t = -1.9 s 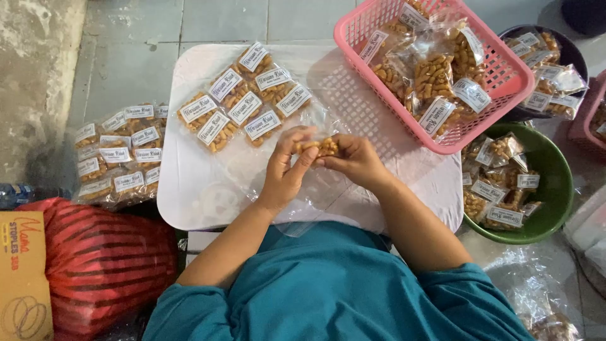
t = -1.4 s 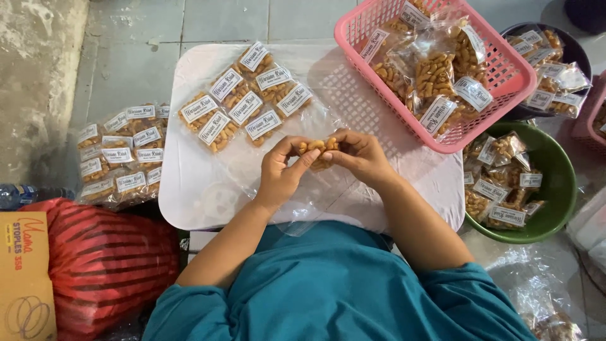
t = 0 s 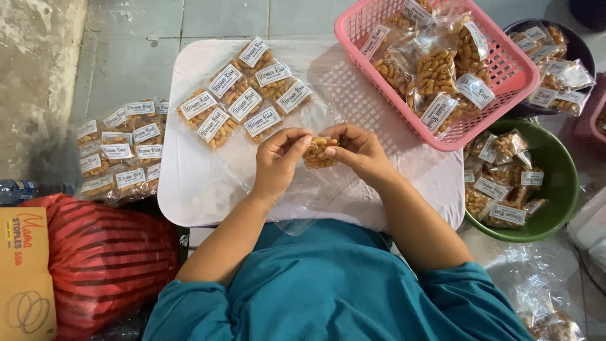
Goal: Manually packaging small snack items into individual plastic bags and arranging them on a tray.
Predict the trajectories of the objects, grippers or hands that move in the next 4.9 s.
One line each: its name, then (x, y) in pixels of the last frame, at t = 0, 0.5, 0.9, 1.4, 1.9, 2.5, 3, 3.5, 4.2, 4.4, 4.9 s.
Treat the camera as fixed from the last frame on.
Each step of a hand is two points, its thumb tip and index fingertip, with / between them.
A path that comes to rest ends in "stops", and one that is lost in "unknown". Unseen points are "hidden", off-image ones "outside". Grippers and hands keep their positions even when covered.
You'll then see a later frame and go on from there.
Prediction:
small labeled snack packet: (320, 152) (325, 161) (326, 164) (328, 167) (328, 172) (327, 171) (327, 172) (325, 174) (303, 173) (297, 170) (321, 146)
left hand: (311, 139)/(311, 135) (316, 141)/(318, 143) (314, 142)/(317, 149) (323, 148)/(323, 146) (323, 162)/(324, 158) (321, 153)/(323, 160) (319, 153)/(322, 162) (319, 154)/(322, 160) (302, 152)/(309, 142) (295, 149)/(302, 142) (307, 145)/(309, 148)
right hand: (324, 152)/(323, 138) (325, 147)/(323, 137) (325, 148)/(325, 142) (324, 148)/(325, 143) (321, 150)/(311, 139) (323, 149)/(312, 138) (323, 149)/(312, 140) (321, 151)/(312, 141) (313, 181)/(305, 162) (304, 179)/(300, 162) (326, 139)/(329, 125)

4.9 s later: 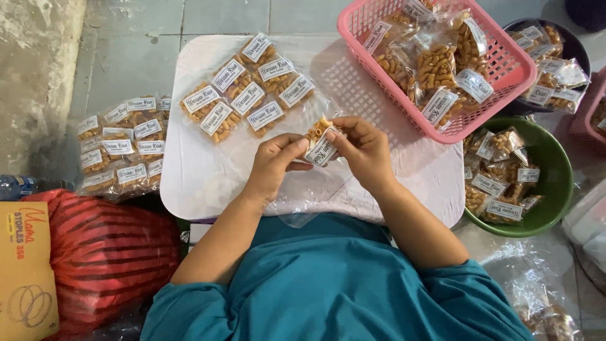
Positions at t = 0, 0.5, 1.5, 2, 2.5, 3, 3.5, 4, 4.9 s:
small labeled snack packet: (321, 143) (313, 146) (314, 197) (310, 199) (341, 189) (334, 185) (289, 167) (248, 150) (245, 141)
left hand: (307, 142)/(309, 145) (305, 140)/(302, 129) (315, 186)/(329, 159) (314, 189)/(331, 162) (315, 183)/(311, 151) (302, 173)/(312, 150) (300, 152)/(309, 125) (303, 150)/(308, 121) (306, 159)/(312, 129)
right hand: (326, 136)/(329, 123) (333, 140)/(329, 132) (334, 201)/(322, 190) (328, 203)/(320, 192) (352, 192)/(351, 183) (349, 186)/(345, 185) (302, 149)/(308, 154) (281, 152)/(284, 152) (259, 149)/(258, 137)

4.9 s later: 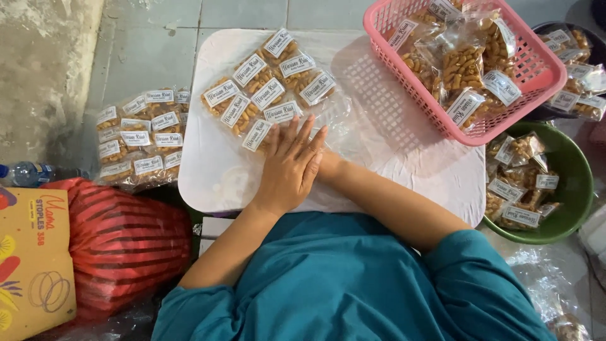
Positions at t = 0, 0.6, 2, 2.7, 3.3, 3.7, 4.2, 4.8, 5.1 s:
small labeled snack packet: (259, 137) (262, 132) (261, 129) (258, 124) (261, 125) (256, 131) (250, 139) stops
left hand: (321, 157)/(328, 127) (275, 138)/(253, 111) (269, 140)/(252, 109) (271, 124)/(252, 101) (274, 125)/(265, 98) (280, 122)/(271, 98) (308, 131)/(308, 103) (314, 130)/(306, 102) (319, 134)/(307, 97)
right hand: (274, 146)/(273, 133) (268, 138)/(265, 122) (267, 161)/(266, 151) (265, 162)/(261, 143) (291, 148)/(290, 118) (308, 150)/(316, 114) (304, 136)/(310, 100) (381, 131)/(387, 129) (494, 73)/(492, 60)

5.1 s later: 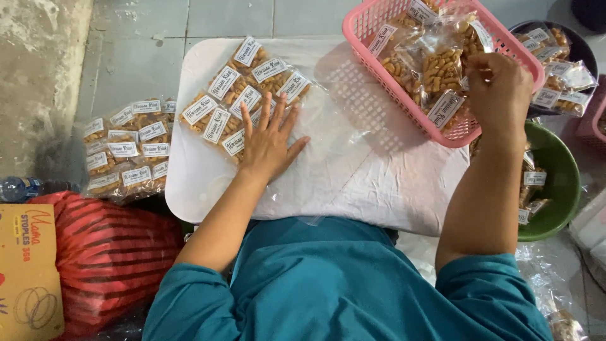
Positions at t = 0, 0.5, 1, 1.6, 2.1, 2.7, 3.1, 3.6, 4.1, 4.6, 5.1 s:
small labeled snack packet: (390, 51) (390, 51) (378, 35) (396, 35) (400, 30) (408, 26) (412, 48) (411, 53) (434, 41) (336, 115) (328, 147)
clear packet of golden snacks: (441, 71) (427, 78) (428, 94) stops
left hand: (308, 138)/(295, 103) (313, 148)/(304, 113) (313, 150)/(303, 115) (313, 150)/(303, 116) (312, 150)/(303, 116) (314, 150)/(304, 116) (313, 150)/(304, 117) (315, 150)/(306, 117) (317, 151)/(307, 123) (352, 151)/(340, 109) (328, 151)/(321, 135)
right hand: (474, 73)/(471, 60) (415, 85)/(407, 72) (407, 45)/(382, 27) (410, 39)/(413, 14) (394, 43)/(410, 31) (416, 40)/(408, 20) (436, 68)/(426, 44) (423, 64)/(425, 50) (443, 61)/(442, 58) (339, 138)/(341, 112) (322, 156)/(326, 131)

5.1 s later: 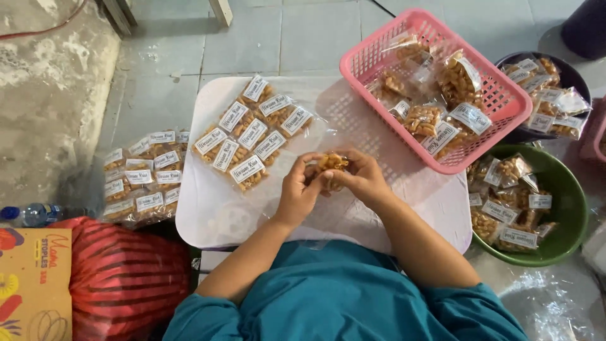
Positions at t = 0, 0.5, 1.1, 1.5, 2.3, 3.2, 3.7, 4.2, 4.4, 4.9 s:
small labeled snack packet: (329, 170) (331, 171) (328, 178) (329, 178) (327, 182) (314, 176) (314, 174) (318, 180) stops
left hand: (330, 173)/(323, 158) (337, 182)/(326, 183) (341, 191)/(335, 187) (341, 193)/(338, 183) (347, 194)/(331, 200) (315, 167)/(312, 164) (309, 163)/(316, 165) (313, 167)/(321, 171) (316, 168)/(324, 168) (317, 168)/(313, 171)
right hand: (324, 178)/(328, 155) (328, 167)/(328, 158) (324, 180)/(326, 171) (327, 175)/(328, 172) (321, 179)/(327, 177) (315, 186)/(317, 179) (312, 188)/(317, 178) (315, 188)/(318, 179) (319, 179)/(320, 167) (326, 168)/(325, 165)

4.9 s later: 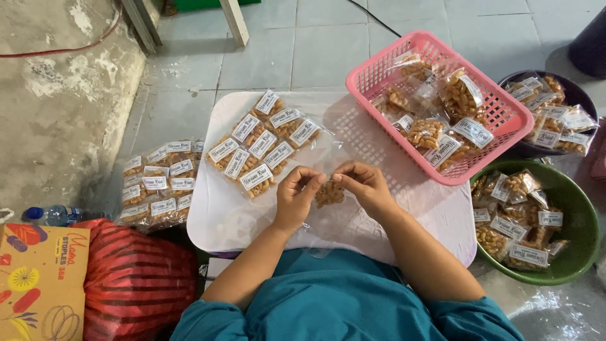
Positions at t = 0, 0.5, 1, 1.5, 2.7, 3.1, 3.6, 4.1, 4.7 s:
small labeled snack packet: (329, 191) (332, 184) (330, 187) (332, 188) (325, 181) (321, 182) (327, 194) (329, 199) (334, 190)
left hand: (325, 178)/(321, 180) (340, 195)/(326, 191) (347, 199)/(336, 200) (347, 205)/(342, 195) (320, 184)/(314, 187) (324, 180)/(317, 179) (328, 189)/(320, 190) (321, 184)/(317, 186) (341, 198)/(327, 194)
right hand: (334, 178)/(333, 175) (337, 172)/(338, 169) (340, 171)/(339, 166) (339, 176)/(339, 169) (328, 197)/(329, 183) (323, 200)/(326, 187) (331, 189)/(329, 180) (335, 189)/(333, 180) (340, 178)/(339, 168)

